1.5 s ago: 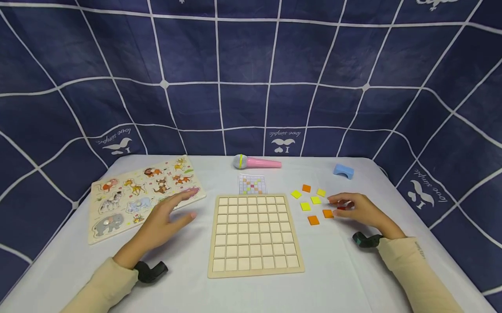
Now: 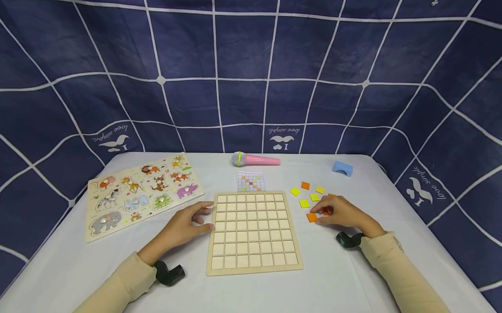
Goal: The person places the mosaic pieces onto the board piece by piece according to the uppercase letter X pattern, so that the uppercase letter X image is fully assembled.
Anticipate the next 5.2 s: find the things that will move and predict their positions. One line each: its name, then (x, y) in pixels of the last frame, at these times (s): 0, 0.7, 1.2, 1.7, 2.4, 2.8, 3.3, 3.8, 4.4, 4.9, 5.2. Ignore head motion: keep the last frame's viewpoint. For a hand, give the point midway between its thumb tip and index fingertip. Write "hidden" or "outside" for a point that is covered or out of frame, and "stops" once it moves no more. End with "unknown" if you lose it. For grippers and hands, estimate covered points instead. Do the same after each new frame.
orange square mosaic tile: (312, 217) (310, 217) (305, 213) (294, 209) (281, 203) (272, 200) (262, 200) (251, 203) (243, 205) (236, 205) (233, 205)
right hand: (314, 221) (310, 220) (306, 218) (295, 213) (281, 207) (272, 204) (262, 204) (251, 206) (242, 208) (235, 209) (231, 209)

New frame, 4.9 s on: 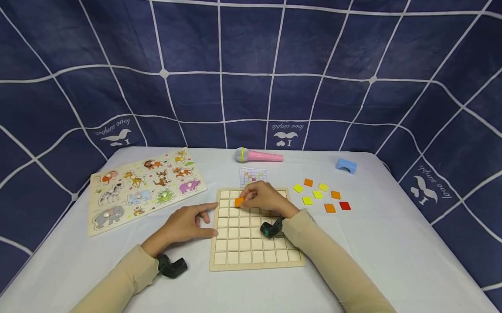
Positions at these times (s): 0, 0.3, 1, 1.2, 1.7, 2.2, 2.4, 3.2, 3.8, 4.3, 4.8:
right hand: (238, 205) (234, 205) (233, 206) (233, 206) (234, 207) (244, 203) (250, 203) (278, 199) (296, 199) (306, 199) (308, 200)

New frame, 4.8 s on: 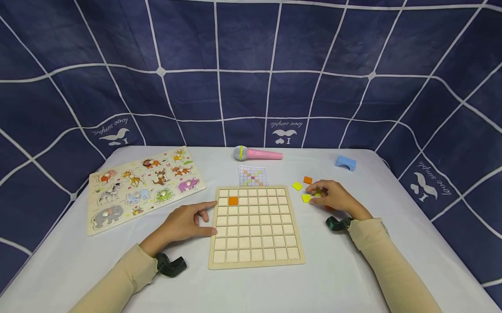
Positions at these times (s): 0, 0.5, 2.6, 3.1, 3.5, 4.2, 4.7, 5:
yellow square mosaic tile: (306, 198) (306, 199) (278, 197) (274, 198) stops
right hand: (308, 198) (309, 201) (280, 200) (275, 202) (274, 203) (276, 199) (295, 189) (307, 190)

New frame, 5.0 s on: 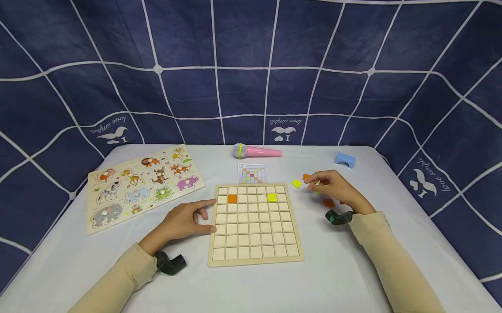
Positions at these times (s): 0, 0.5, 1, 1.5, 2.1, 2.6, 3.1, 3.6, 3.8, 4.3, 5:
orange square mosaic tile: (329, 203) (329, 203) (329, 203) (329, 203) (328, 203) (325, 202) (319, 201) (309, 203) (304, 204) (292, 204) (275, 203)
right hand: (306, 187) (320, 195) (331, 199) (332, 203) (330, 205) (328, 204) (320, 206) (311, 207) (306, 208) (292, 208) (276, 207)

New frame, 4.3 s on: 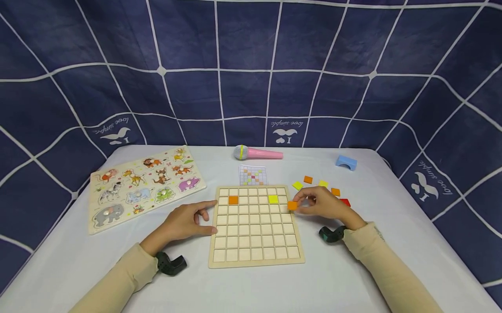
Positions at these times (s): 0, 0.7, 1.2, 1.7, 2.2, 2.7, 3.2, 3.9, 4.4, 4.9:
orange square mosaic tile: (293, 206) (276, 205) (264, 204) (255, 207) (248, 207) (245, 208) stops
right hand: (293, 210) (277, 209) (264, 209) (255, 211) (248, 212) (245, 211) (244, 212) (250, 212) (266, 203) (284, 186)

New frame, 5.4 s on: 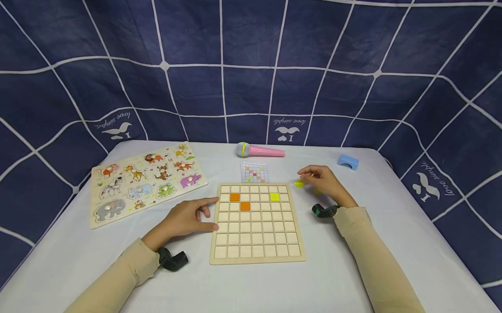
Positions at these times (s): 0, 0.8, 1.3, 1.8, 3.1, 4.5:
yellow square mosaic tile: (299, 184) (299, 184) (299, 186) (297, 186) (277, 196) (267, 206)
right hand: (299, 177) (302, 182) (302, 187) (299, 190) (278, 199) (267, 209)

